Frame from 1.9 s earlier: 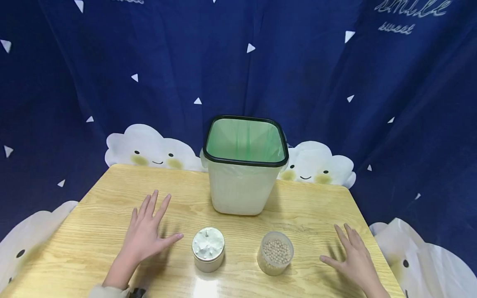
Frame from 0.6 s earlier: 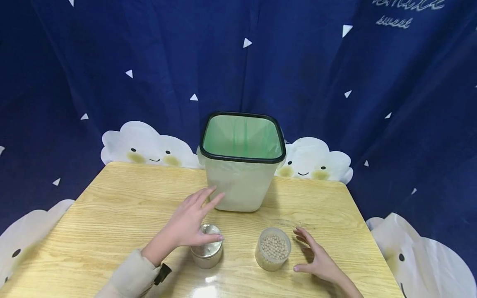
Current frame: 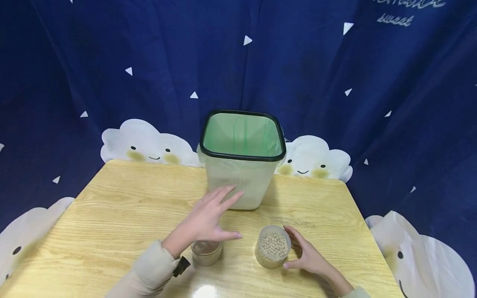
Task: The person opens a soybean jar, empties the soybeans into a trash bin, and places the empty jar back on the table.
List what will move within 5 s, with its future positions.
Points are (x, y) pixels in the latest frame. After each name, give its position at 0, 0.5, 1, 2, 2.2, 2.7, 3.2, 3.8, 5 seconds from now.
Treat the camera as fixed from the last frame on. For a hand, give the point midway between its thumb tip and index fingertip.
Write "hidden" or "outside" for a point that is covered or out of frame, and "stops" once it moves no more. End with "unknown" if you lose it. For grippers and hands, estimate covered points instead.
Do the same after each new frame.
clear plastic soybean jar: (272, 248) (273, 248) (273, 248) (289, 241) (289, 242) (288, 241) (287, 238) (287, 241) (287, 242)
clear round jar lid: (274, 242) (274, 242) (274, 242) (286, 236) (284, 238) (282, 238) (280, 234) (280, 237) (280, 239)
left hand: (245, 213) (257, 213) (271, 220) (288, 234) (291, 238) (288, 238) (287, 232) (286, 238) (286, 240)
right hand: (285, 244) (278, 245) (274, 245) (289, 239) stops

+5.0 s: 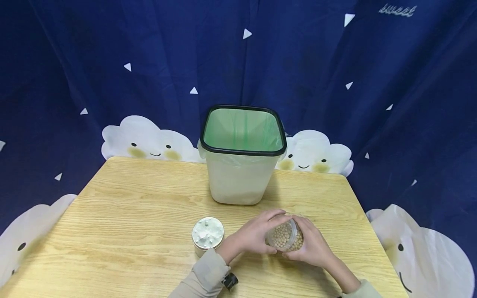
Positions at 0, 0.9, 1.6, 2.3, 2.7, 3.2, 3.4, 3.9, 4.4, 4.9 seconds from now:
clear plastic soybean jar: (288, 237) (288, 236) (288, 236) (289, 237) (298, 235) (315, 231) (320, 229) stops
clear round jar lid: (281, 233) (281, 233) (281, 233) (281, 233) (273, 226) (266, 230) (265, 234) (266, 240) stops
left hand: (287, 235) (287, 232) (288, 231) (286, 230) (279, 223) (272, 229) (270, 232) (270, 238) (270, 237) (272, 228)
right hand: (288, 234) (288, 235) (288, 235) (289, 236) (297, 234) (316, 232) (320, 231) stops

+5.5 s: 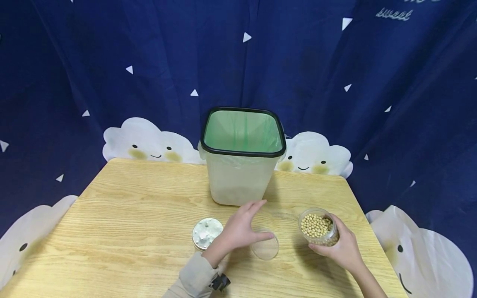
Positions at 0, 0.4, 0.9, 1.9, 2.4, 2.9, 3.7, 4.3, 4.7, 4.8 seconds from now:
clear plastic soybean jar: (319, 228) (319, 228) (320, 228) (320, 227) (320, 227) (321, 226) (320, 206) (328, 178) (331, 159) (332, 153)
left hand: (272, 217) (267, 209) (258, 197) (224, 156) (212, 138) (214, 132) stops

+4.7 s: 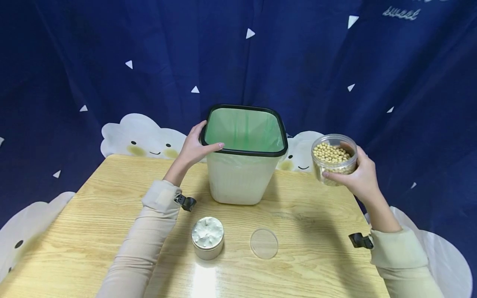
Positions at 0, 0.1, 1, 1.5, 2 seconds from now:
clear plastic soybean jar: (334, 160) (335, 154) (315, 109) (298, 101) hidden
right hand: (334, 158) (334, 152) (316, 106) (299, 100) unknown

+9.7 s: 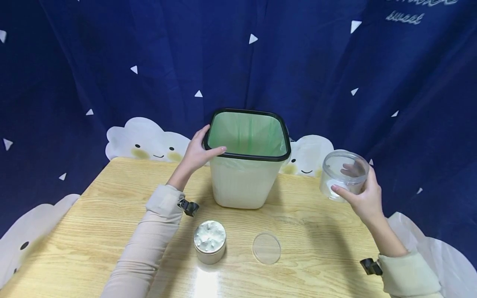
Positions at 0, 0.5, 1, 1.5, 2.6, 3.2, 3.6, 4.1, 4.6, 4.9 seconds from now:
clear plastic soybean jar: (344, 175) (331, 198) (322, 216) (316, 226) (318, 235) stops
right hand: (344, 173) (332, 194) (323, 211) (318, 220) (322, 233) (332, 227) (331, 220) (320, 217) (297, 218) (282, 219)

